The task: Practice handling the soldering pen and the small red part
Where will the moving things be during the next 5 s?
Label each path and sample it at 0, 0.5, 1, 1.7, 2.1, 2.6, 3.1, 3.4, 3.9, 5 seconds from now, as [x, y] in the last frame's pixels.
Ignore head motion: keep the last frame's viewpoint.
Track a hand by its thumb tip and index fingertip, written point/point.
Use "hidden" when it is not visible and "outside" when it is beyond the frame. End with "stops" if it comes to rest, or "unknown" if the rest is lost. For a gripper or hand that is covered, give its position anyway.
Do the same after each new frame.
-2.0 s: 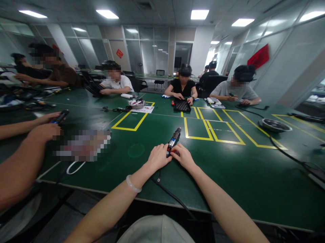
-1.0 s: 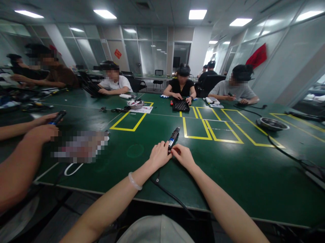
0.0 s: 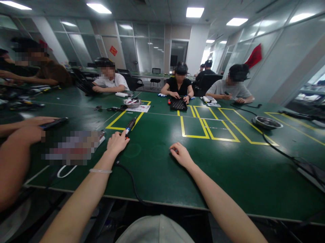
black corded soldering pen: [129, 128] [127, 128] [127, 130] [127, 130] [127, 130] [127, 130] [128, 129] [128, 129] [140, 132] [170, 140]
small red part: hidden hidden [129, 134] [170, 149] stops
left hand: [129, 139]/[126, 132] [127, 139]/[124, 136] [132, 135]/[130, 134] [172, 151]/[176, 145] [172, 153]/[175, 145] [170, 151]/[171, 150] [131, 137]/[127, 130] [128, 139]/[124, 134] [141, 144]/[138, 137] [168, 155]/[167, 143]

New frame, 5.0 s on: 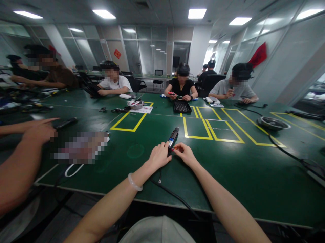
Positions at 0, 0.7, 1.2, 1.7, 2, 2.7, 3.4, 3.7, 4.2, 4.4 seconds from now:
black corded soldering pen: [173, 140] [173, 140] [173, 140] [173, 139] [159, 133] [135, 130] [134, 130] stops
small red part: [173, 148] [171, 152] hidden hidden hidden hidden [131, 133] [160, 140] [173, 148] [173, 148]
left hand: [171, 156]/[170, 144] [170, 155]/[170, 144] [172, 155]/[170, 144] [169, 152]/[168, 142] [156, 145]/[153, 137] [134, 139]/[131, 133] [133, 135]/[131, 134] [161, 142]/[162, 138] [174, 151]/[177, 147] [173, 150]/[175, 147]

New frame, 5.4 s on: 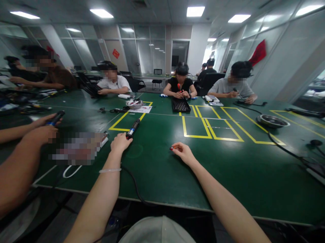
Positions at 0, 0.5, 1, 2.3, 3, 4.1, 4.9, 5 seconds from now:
black corded soldering pen: [132, 130] [137, 132] [165, 137] [173, 139] [145, 131] [133, 130] [131, 132] [131, 132]
left hand: [132, 138]/[127, 135] [140, 142]/[134, 138] [164, 152]/[162, 141] [172, 152]/[169, 142] [144, 142]/[141, 136] [132, 137]/[129, 137] [174, 149]/[178, 143] [173, 149]/[177, 144]

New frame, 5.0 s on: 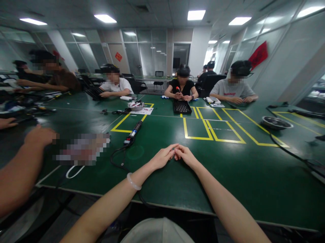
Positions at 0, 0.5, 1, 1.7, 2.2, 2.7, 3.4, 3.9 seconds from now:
black corded soldering pen: [133, 134] [133, 134] [133, 134] [135, 131] [134, 132] [139, 133] [172, 141] [173, 141]
left hand: [175, 151]/[179, 145] [175, 152]/[176, 147] [175, 154]/[174, 153] [136, 140]/[131, 134] [134, 143]/[130, 139] [140, 144]/[135, 140] [170, 157]/[166, 149] [170, 157]/[168, 150]
right hand: [174, 149]/[174, 153] [175, 149]/[175, 151] [173, 151]/[175, 152] [175, 149]/[176, 149] [179, 145]/[179, 149] [178, 146]/[178, 148] [172, 153]/[172, 151] [172, 156]/[171, 155]

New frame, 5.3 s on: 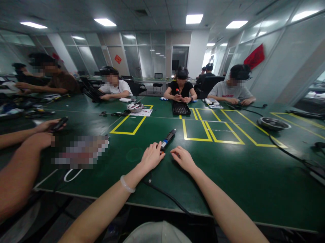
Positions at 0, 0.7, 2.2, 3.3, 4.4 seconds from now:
black corded soldering pen: [167, 140] [130, 133] [128, 136] [128, 134] [145, 136]
left hand: [164, 153]/[162, 143] [129, 142]/[124, 137] [172, 153]/[175, 147] [128, 144]/[122, 142] [144, 147]/[140, 143]

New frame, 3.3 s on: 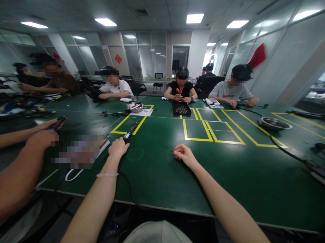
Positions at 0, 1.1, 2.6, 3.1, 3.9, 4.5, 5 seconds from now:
black corded soldering pen: [129, 134] [146, 136] [172, 143] [173, 142] [152, 136] [133, 133] [132, 134]
small red part: [173, 152] [171, 152] hidden hidden hidden hidden [129, 141]
left hand: [129, 143]/[123, 142] [145, 147]/[141, 143] [168, 158]/[167, 150] [169, 156]/[167, 149] [149, 146]/[147, 139] [131, 142]/[127, 137] [130, 141]/[128, 140]
right hand: [173, 152]/[176, 150] [173, 154]/[175, 151] [170, 158]/[168, 158] [170, 156]/[169, 157] [174, 154]/[172, 154] stops

